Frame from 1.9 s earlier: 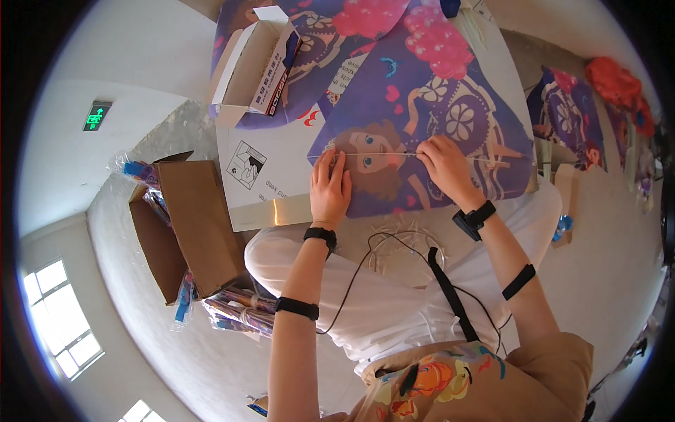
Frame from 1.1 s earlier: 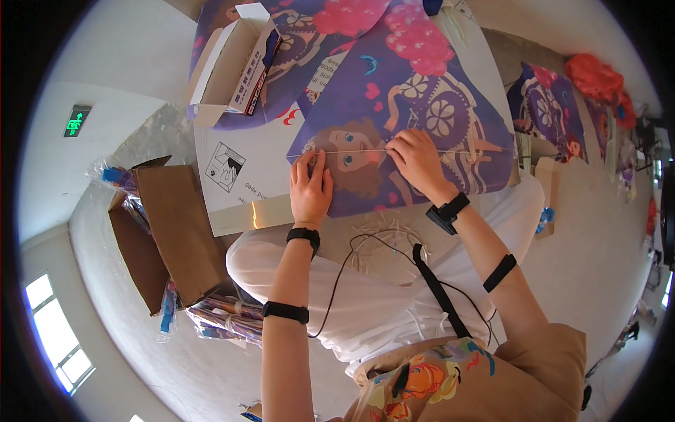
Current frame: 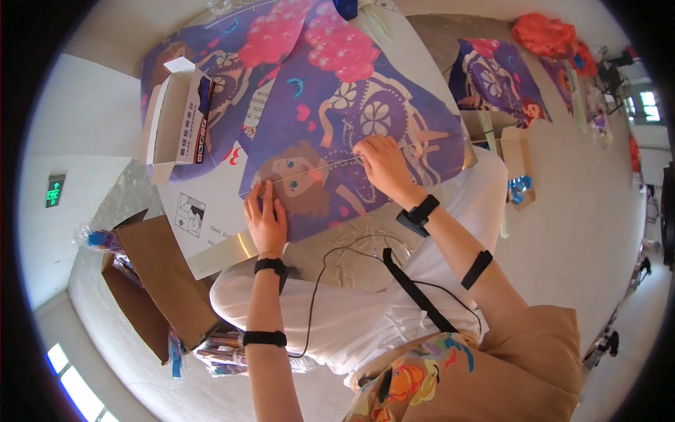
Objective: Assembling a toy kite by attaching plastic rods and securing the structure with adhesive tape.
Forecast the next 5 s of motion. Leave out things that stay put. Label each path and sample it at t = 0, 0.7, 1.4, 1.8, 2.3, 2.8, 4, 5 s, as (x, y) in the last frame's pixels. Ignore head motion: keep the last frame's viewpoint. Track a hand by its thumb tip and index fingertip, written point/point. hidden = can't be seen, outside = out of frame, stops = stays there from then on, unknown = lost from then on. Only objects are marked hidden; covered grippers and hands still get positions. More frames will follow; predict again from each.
left hand: (275, 200)/(270, 181) (278, 200)/(271, 182) (275, 200)/(268, 181) (299, 200)/(291, 179) (322, 203)/(318, 183) (296, 192)/(281, 171) unknown
right hand: (365, 154)/(360, 151) (372, 155)/(369, 151) (443, 143)/(442, 137) (434, 146)/(432, 138) (380, 179)/(376, 169) (342, 167)/(340, 162) (340, 164)/(337, 160) (397, 167)/(396, 153)

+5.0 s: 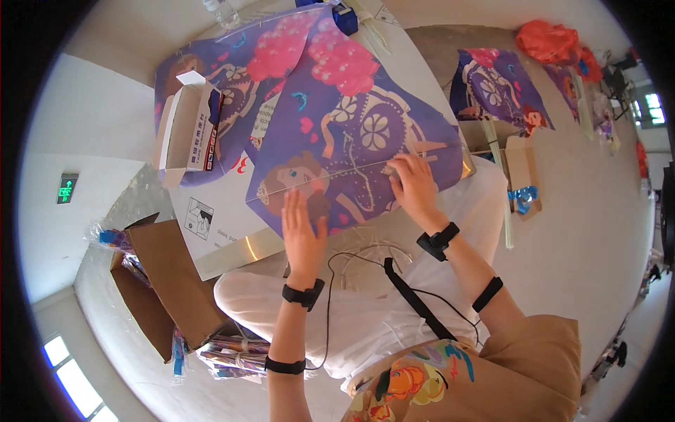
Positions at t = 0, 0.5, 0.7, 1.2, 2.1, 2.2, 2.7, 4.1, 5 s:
left hand: (316, 216)/(299, 192) (351, 197)/(350, 165) (351, 198)/(359, 170) (352, 197)/(356, 171) (356, 196)/(355, 171) (355, 196)/(356, 169) (355, 196)/(356, 168) (296, 162)/(296, 141) (308, 170)/(309, 154)
right hand: (396, 177)/(393, 164) (395, 178)/(395, 158) (395, 178)/(396, 158) (394, 178)/(394, 159) (398, 176)/(394, 157) (399, 176)/(395, 157) (398, 176)/(396, 154) (344, 6)/(354, 17) (340, 32)/(338, 32)

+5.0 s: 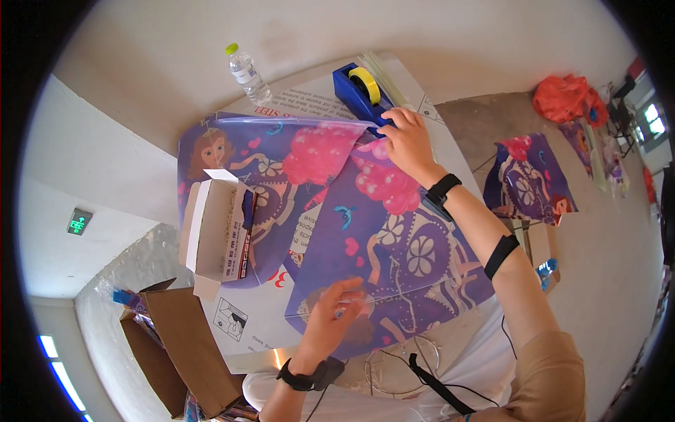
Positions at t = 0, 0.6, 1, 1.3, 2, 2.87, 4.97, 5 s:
long clear tape strip: hidden hidden hidden (384, 105) (444, 183) (432, 192) (380, 390) (381, 390)
left hand: (359, 304)/(359, 284) (367, 313)/(368, 293) (376, 325)/(379, 302) (384, 341)/(388, 317) (450, 308)/(450, 273) (360, 112)/(370, 119) outside/(248, 417) outside/(252, 416)
right hand: (389, 135)/(386, 135) (377, 99)/(378, 106) (380, 89)/(380, 93) (396, 102)/(396, 110) (478, 218)/(471, 228) (485, 262)/(483, 264) (487, 333)/(486, 327) (488, 332)/(489, 326)

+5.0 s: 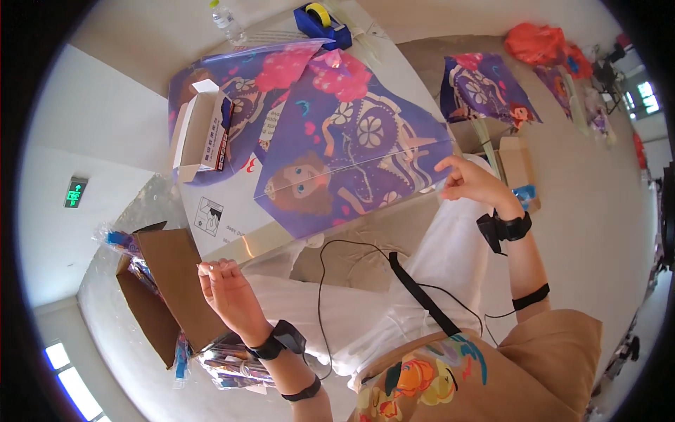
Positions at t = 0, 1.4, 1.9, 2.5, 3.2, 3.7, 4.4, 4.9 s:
long clear tape strip: (327, 229) (345, 176) stops
left hand: (212, 275)/(205, 262) (254, 201)/(254, 202) (255, 201)/(255, 203) (255, 200)/(254, 202) (258, 198)/(257, 200) stops
right hand: (443, 193)/(443, 189) (426, 147)/(428, 148) (424, 148)/(429, 143) (424, 149)/(430, 141) stops

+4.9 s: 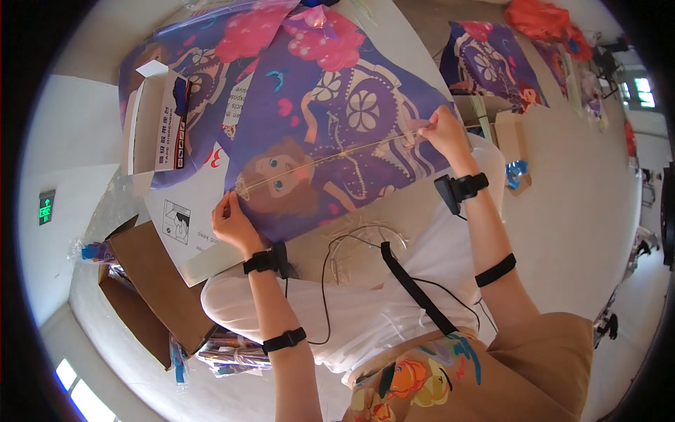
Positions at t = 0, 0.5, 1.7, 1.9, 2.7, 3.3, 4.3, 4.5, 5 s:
short clear tape piece: hidden hidden hidden hidden hidden outside (296, 21) (236, 173) (230, 202)
left hand: (233, 193)/(229, 193) (233, 193)/(228, 193) (235, 194)/(232, 194) (240, 191)/(218, 196) (229, 205)/(228, 197) (221, 198)/(222, 194) (214, 193)/(215, 189) (203, 189)/(217, 182) (230, 206)/(230, 204)
right hand: (422, 127)/(437, 120) (411, 122)/(417, 119) (334, 142)/(328, 129) (250, 180)/(246, 176) outside outside (301, 17)/(302, 21) (241, 168)/(240, 166) (233, 199)/(230, 196)

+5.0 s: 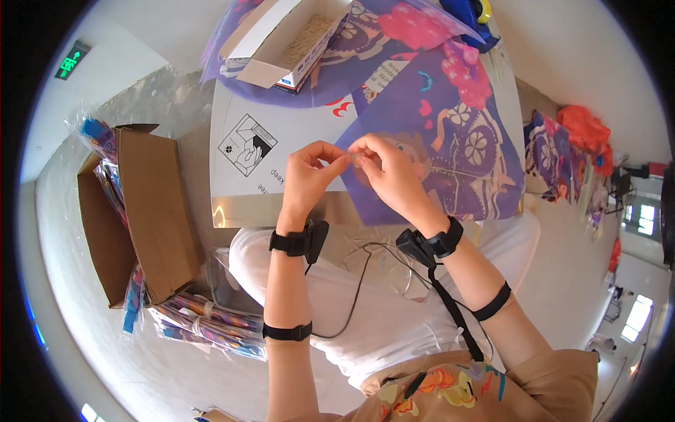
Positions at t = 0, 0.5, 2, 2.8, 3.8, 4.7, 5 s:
purple princess kite sheet: (445, 148) (445, 148) (442, 143) (452, 136) (487, 157) (444, 173) (439, 174)
thin plastic kite rod: (443, 170) (443, 170) (437, 170) (475, 180) hidden hidden hidden
short clear tape piece: (350, 156) (327, 141) (333, 152) (348, 154) hidden hidden hidden
left hand: (347, 159)/(344, 158) (319, 144)/(316, 146) (327, 153)/(320, 158) (347, 159)/(331, 158) (485, 256)/(537, 230) (458, 267)/(455, 255) (456, 268)/(453, 257)
right hand: (358, 155)/(357, 150) (372, 129)/(363, 121) (341, 150)/(349, 154) (367, 152)/(344, 118) (525, 270)/(541, 269) (470, 289)/(479, 284) (466, 294)/(476, 290)

